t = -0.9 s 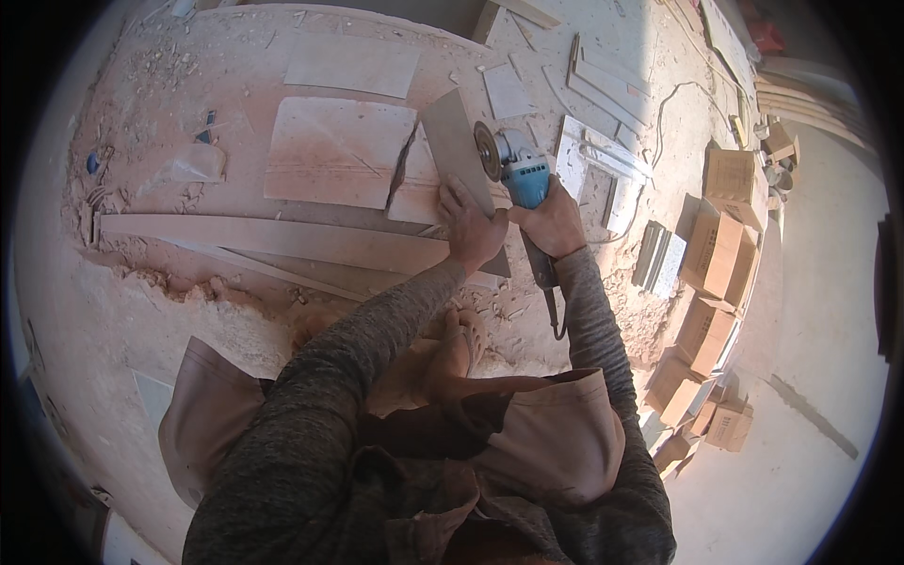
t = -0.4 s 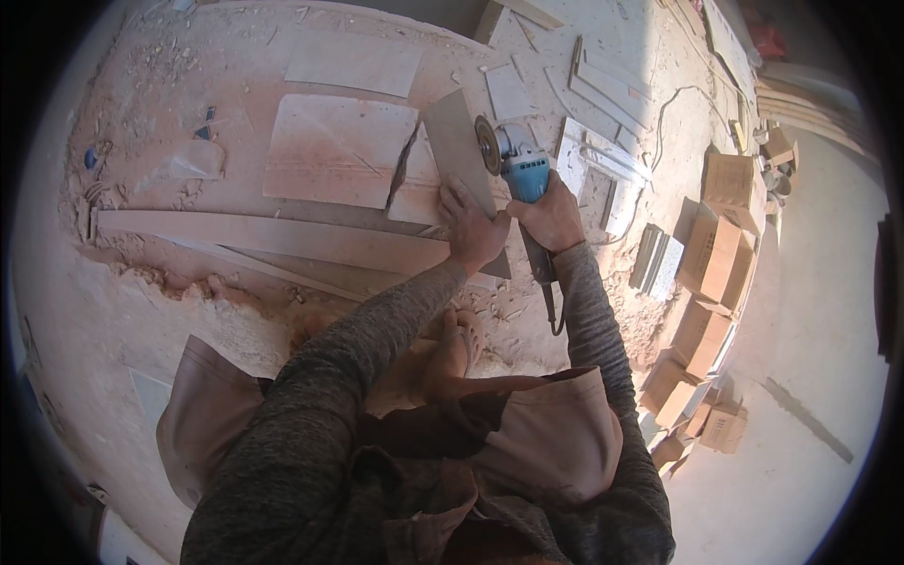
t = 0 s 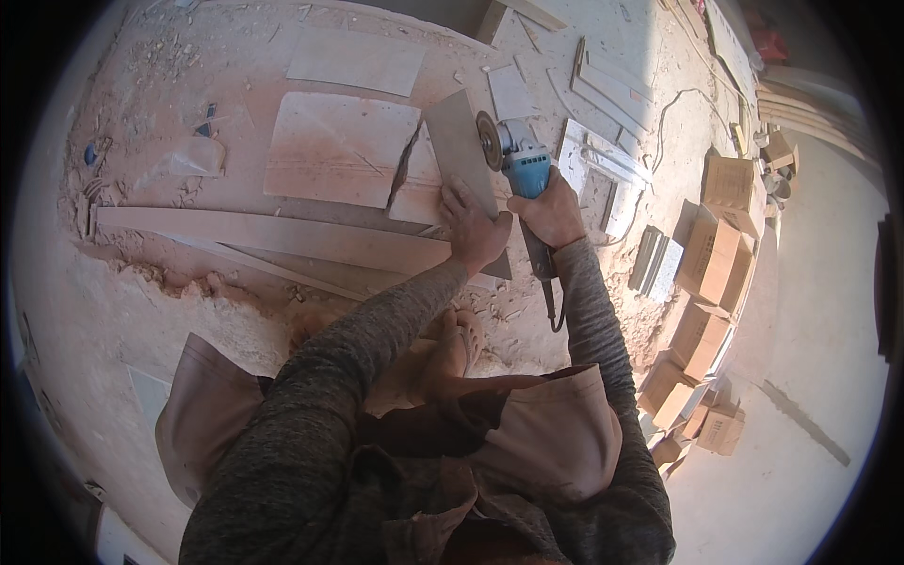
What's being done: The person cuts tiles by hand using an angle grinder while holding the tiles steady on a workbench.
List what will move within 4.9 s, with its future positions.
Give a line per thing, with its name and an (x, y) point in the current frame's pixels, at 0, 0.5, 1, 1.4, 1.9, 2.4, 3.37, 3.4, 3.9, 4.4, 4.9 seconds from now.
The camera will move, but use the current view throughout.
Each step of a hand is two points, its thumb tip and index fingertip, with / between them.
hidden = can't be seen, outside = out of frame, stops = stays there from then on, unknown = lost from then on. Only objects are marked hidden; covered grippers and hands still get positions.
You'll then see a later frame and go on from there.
blue angle grinder: (525, 167) (526, 161) (524, 158) (524, 157) (524, 155) (524, 153) (522, 149) (521, 149) (520, 145) (519, 144) (517, 138)
right hand: (515, 202)/(538, 179) (513, 196)/(537, 172) (510, 194)/(536, 173) (510, 192)/(536, 171) (510, 190)/(535, 169) (511, 189)/(533, 168) (509, 184)/(531, 163) (509, 183)/(531, 163) (508, 182)/(530, 160) (506, 179)/(531, 158) (506, 172)/(528, 153)

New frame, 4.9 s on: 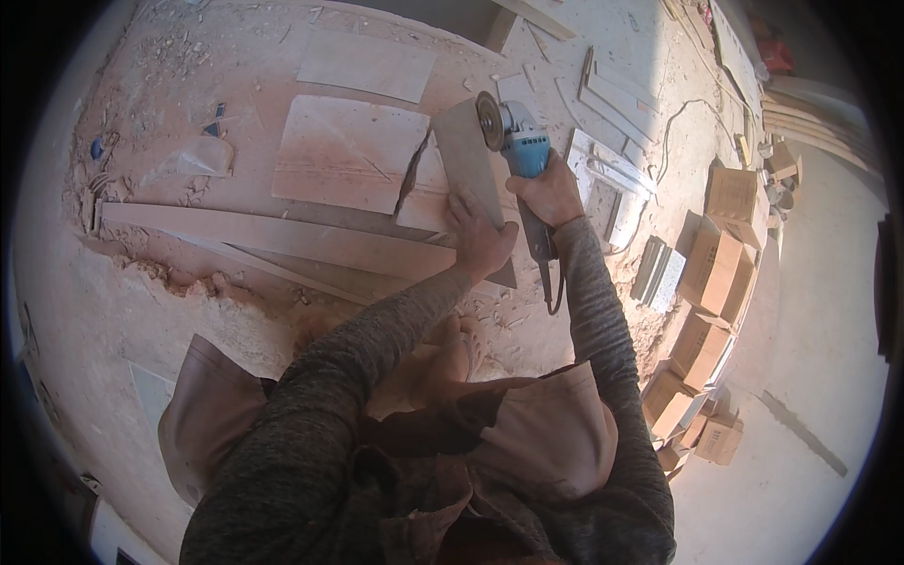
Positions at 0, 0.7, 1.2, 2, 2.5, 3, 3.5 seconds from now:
blue angle grinder: (525, 148) (522, 143) (527, 145) (532, 170) (530, 162) (529, 158) (528, 153)
right hand: (514, 182)/(536, 163) (512, 176)/(534, 157) (514, 179)/(539, 161) (519, 202)/(543, 181) (516, 196)/(542, 175) (517, 193)/(542, 170) (516, 189)/(541, 167)

